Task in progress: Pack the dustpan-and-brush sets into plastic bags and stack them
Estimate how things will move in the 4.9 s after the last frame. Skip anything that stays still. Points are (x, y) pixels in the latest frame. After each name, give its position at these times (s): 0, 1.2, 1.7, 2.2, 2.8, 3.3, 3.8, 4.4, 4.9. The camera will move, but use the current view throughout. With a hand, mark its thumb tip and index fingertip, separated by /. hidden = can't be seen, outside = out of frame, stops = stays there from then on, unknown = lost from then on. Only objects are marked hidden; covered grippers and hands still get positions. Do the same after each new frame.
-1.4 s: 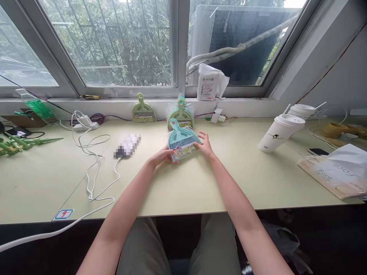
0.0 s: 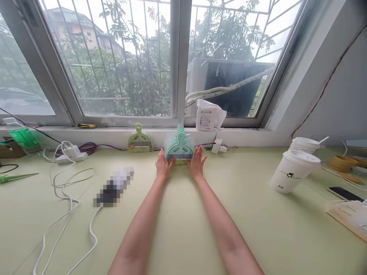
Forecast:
green dustpan: (140, 141) (141, 143) (144, 156) (131, 171) (135, 170) stops
small green brush with gray bristles: (140, 142) (141, 144) (146, 158) (131, 175) (135, 173) stops
colorful label card: (140, 148) (142, 149) (149, 166) (136, 182) stops
clear plastic bag: (140, 141) (141, 143) (144, 156) (131, 171) (135, 170) stops
left hand: (172, 159)/(162, 149) (138, 146)/(133, 145) (140, 163)/(132, 160) (127, 181)/(118, 180) (131, 179)/(123, 178) stops
right hand: (190, 158)/(197, 147) (186, 158)/(191, 147) (175, 188)/(168, 178) (179, 172)/(169, 162) (183, 157)/(168, 151) (184, 153)/(179, 143) (180, 155)/(178, 143) (180, 156)/(177, 145) (180, 156)/(175, 147)

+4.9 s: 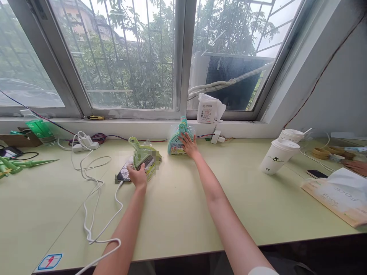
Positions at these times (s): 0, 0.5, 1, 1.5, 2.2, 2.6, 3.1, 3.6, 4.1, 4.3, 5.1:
green dustpan: (146, 157) (145, 157) (145, 158) (160, 155) (179, 157) (187, 161) (186, 163) (194, 159) (190, 161) (184, 165) (188, 167)
small green brush with gray bristles: (147, 159) (146, 160) (147, 160) (162, 157) (182, 158) (188, 162) (188, 164) (196, 160) (190, 163) (184, 166) (187, 173)
colorful label card: (150, 166) (149, 166) (150, 167) (167, 167) (188, 170) (196, 169) (196, 172) (203, 165) (198, 168) (199, 169) (254, 168)
clear plastic bag: (146, 157) (145, 157) (145, 157) (160, 155) (178, 157) (185, 162) (182, 165) (145, 156) (146, 163) stops
left hand: (144, 163)/(136, 164) (144, 163)/(135, 165) (144, 163)/(135, 165) (157, 161)/(149, 162) (177, 164)/(166, 157) (176, 161)/(174, 156) (164, 164)/(166, 162) (131, 171)/(121, 169) (179, 163)/(179, 162) (175, 166)/(176, 163) (183, 167)/(181, 161)

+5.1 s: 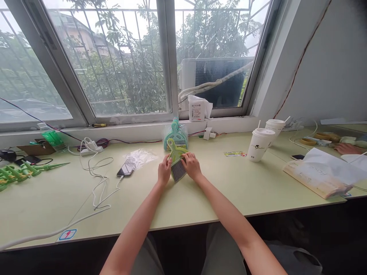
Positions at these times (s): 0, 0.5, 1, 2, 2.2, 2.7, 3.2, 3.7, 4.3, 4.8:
green dustpan: (177, 159) (183, 164) (172, 163) (183, 170) (191, 171) (189, 170) (187, 170) (188, 169) (189, 164) (177, 160)
small green brush with gray bristles: (177, 164) (182, 166) (200, 163) (199, 171) (194, 172) (192, 171) (189, 170) (190, 170) (189, 167) (178, 162)
left hand: (172, 158)/(172, 154) (176, 161)/(177, 153) (160, 161)/(161, 158) (174, 167)/(173, 174) (181, 172)/(184, 174) (174, 168)/(175, 158) (174, 171)/(179, 171) (175, 171)/(178, 171) (179, 161)/(177, 154) (171, 163)/(171, 158)
right hand: (182, 159)/(181, 156) (186, 155)/(186, 157) (195, 152)/(196, 154) (191, 162)/(194, 162) (185, 166)/(188, 167) (184, 166)/(185, 166) (181, 167)/(182, 168) (181, 167)/(182, 168) (183, 159)/(185, 158) (214, 156)/(220, 152)

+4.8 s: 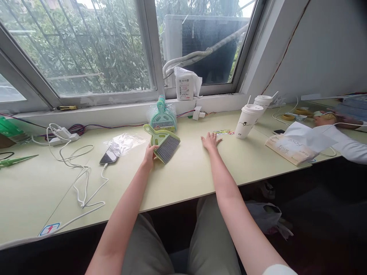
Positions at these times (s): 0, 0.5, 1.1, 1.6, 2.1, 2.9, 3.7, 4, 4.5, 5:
green dustpan: (164, 143) (159, 144) (142, 139) (145, 140) (161, 142) (158, 139) (169, 139) (169, 142) (172, 144) (164, 143)
small green brush with gray bristles: (165, 145) (160, 146) (144, 140) (147, 141) (162, 144) (159, 139) (169, 140) (170, 142) (172, 144) (165, 143)
colorful label card: (225, 132) (200, 141) (156, 157) (161, 155) (183, 129) (162, 142) (172, 141) (173, 142) (175, 143) (167, 142)
clear plastic bag: (126, 143) (126, 143) (126, 143) (126, 143) (126, 143) (126, 143) (130, 147) (140, 157) (137, 155) (140, 141)
left hand: (158, 147)/(157, 141) (154, 145)/(152, 142) (135, 143)/(135, 143) (139, 143)/(138, 142) (158, 144)/(153, 140) (157, 146)/(152, 137) (150, 148)/(150, 147) (154, 149)/(150, 147) (143, 151)/(144, 141) (151, 143)/(150, 133)
right hand: (203, 136)/(208, 133) (186, 142)/(186, 139) (158, 159)/(157, 155) (165, 157)/(163, 150) (184, 130)/(183, 129) (166, 141)/(170, 132) (175, 142)/(176, 139) (176, 144)/(177, 140) (179, 145)/(178, 141) (170, 143)/(172, 140)

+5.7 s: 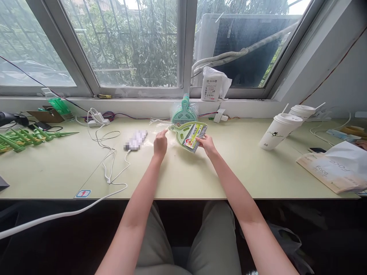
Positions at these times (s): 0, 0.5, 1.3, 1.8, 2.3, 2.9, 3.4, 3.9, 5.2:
green dustpan: (189, 135) (182, 139) (188, 129) (189, 129) (195, 126) (190, 127) (188, 128) (187, 128) (185, 135)
small green brush with gray bristles: (190, 135) (184, 139) (189, 131) (190, 130) (196, 129) (191, 130) (189, 130) (188, 130) (185, 136)
colorful label card: (194, 136) (186, 139) (192, 134) (192, 133) (198, 132) (192, 134) (190, 134) (190, 134) (186, 140)
clear plastic bag: (164, 131) (171, 131) (184, 123) (187, 124) (192, 123) (189, 126) (187, 127) (188, 127) (185, 135)
left hand: (163, 137)/(168, 130) (178, 137)/(177, 128) (182, 135)/(183, 132) (185, 138)/(181, 133) (191, 142)/(192, 137) (185, 137)/(186, 134) (183, 138)/(182, 134) (184, 138)/(181, 135) (181, 142)/(180, 139)
right hand: (195, 138)/(197, 135) (187, 142)/(188, 140) (192, 135)/(194, 135) (192, 135)/(194, 136) (196, 133)/(199, 134) (193, 135)/(195, 134) (190, 139)/(192, 136) (191, 138)/(192, 136) (199, 137)/(199, 138)

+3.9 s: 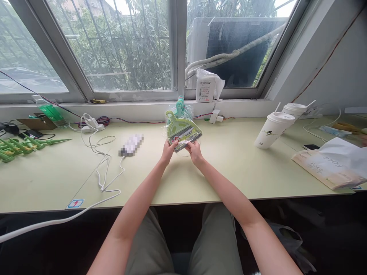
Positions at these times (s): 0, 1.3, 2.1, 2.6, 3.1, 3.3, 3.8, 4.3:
green dustpan: (182, 131) (180, 137) (186, 129) (182, 131) (178, 124) stops
small green brush with gray bristles: (183, 133) (181, 139) (186, 132) (182, 134) (178, 125) stops
colorful label card: (185, 137) (182, 143) (186, 136) (182, 139) (177, 130) (178, 127) stops
clear plastic bag: (182, 130) (180, 137) (186, 129) (182, 131) (178, 124) stops
left hand: (180, 141)/(177, 138) (176, 145)/(175, 141) (176, 143)/(176, 141) (171, 141)/(169, 137) (165, 131)/(166, 128) (166, 130)/(168, 124) (167, 127)/(160, 124) (164, 134)/(160, 130)
right hand: (186, 141)/(188, 139) (195, 139)/(194, 140) (196, 140)/(200, 137) (194, 140)/(196, 138) unknown

